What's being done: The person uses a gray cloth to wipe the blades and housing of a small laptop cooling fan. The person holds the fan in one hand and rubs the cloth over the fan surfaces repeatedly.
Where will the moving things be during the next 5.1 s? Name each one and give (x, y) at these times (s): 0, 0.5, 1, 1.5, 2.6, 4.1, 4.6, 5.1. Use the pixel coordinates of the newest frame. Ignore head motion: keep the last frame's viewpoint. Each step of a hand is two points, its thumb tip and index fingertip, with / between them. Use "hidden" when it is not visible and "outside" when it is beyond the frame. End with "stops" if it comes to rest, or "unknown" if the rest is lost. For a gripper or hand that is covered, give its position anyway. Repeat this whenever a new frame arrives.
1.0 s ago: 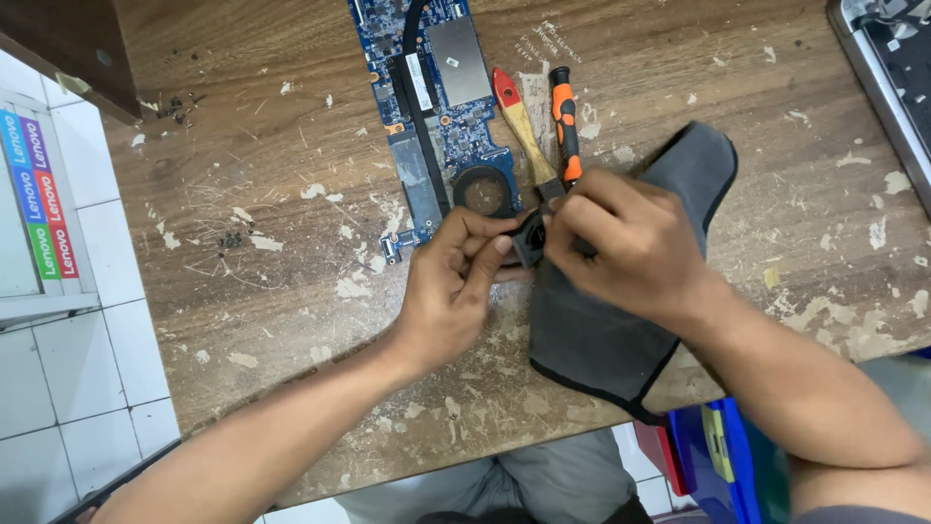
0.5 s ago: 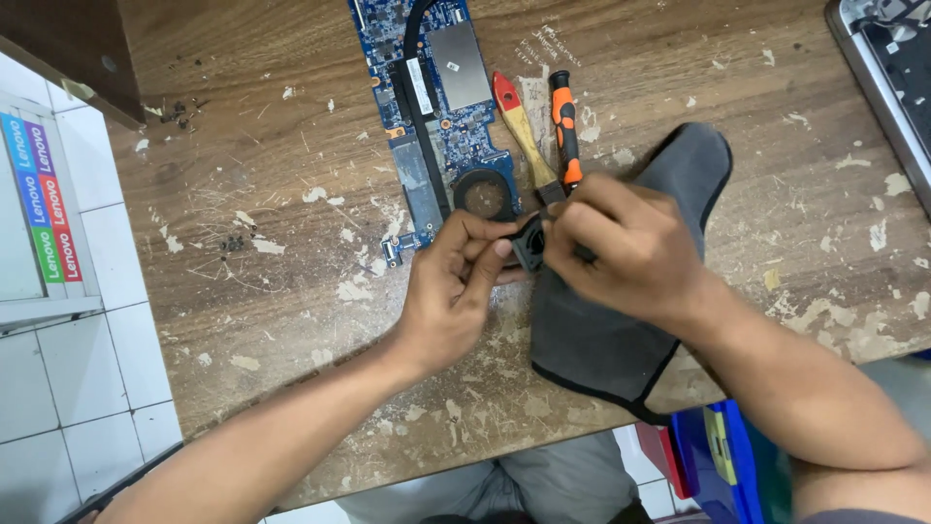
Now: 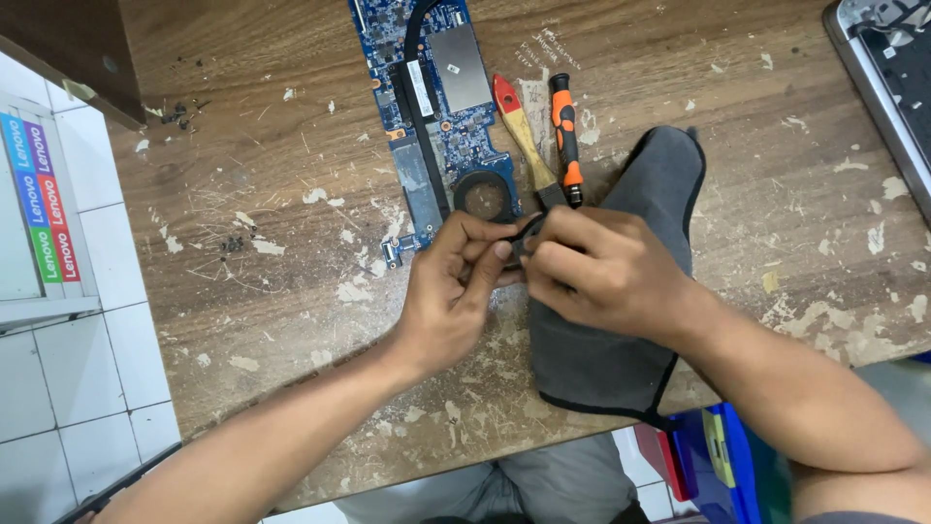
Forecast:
small laptop cooling fan: (529, 234) (533, 228) (536, 235) (533, 238) (510, 209) (527, 241) (525, 221) (528, 246)
left hand: (503, 249)/(518, 230) (491, 242)/(507, 222) (499, 247)/(516, 230) (506, 251)/(520, 233) (456, 219)/(468, 198) (506, 249)/(521, 230) (477, 231)/(491, 213) (506, 250)/(521, 231)
right hand: (521, 244)/(550, 278) (542, 223)/(559, 255) (556, 207)/(570, 242) (547, 222)/(565, 252) (540, 233)/(553, 266) (543, 227)/(550, 254) (560, 203)/(558, 232) (542, 226)/(556, 260)

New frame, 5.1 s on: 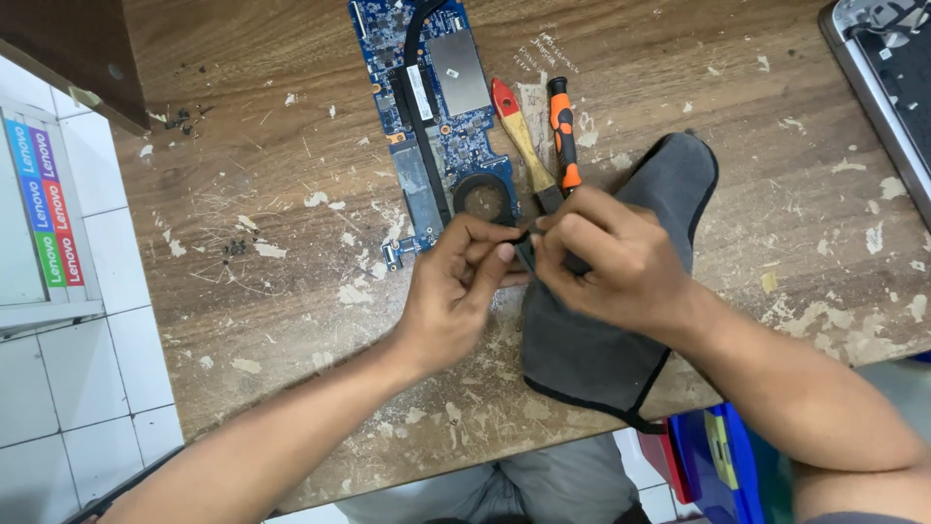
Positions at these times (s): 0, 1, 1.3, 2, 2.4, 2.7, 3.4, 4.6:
small laptop cooling fan: (527, 247) (523, 220) (520, 219) (527, 228) (531, 237) (530, 254) (528, 249) (515, 221)
gray cloth with black trim: (611, 307) (617, 308) (615, 308) (631, 305) (612, 306) (613, 307) (604, 323) (614, 317)
left hand: (504, 252)/(519, 233) (475, 230)/(487, 211) (472, 229)/(484, 211) (476, 232)/(489, 214) (508, 253)/(521, 235) (513, 256)/(524, 240) (511, 251)/(522, 234) (493, 222)/(505, 207)
right hand: (540, 228)/(554, 262) (541, 229)/(557, 256) (528, 242)/(547, 274) (566, 210)/(581, 241) (533, 236)/(548, 276) (549, 226)/(557, 260) (542, 230)/(554, 259) (520, 252)/(548, 261)

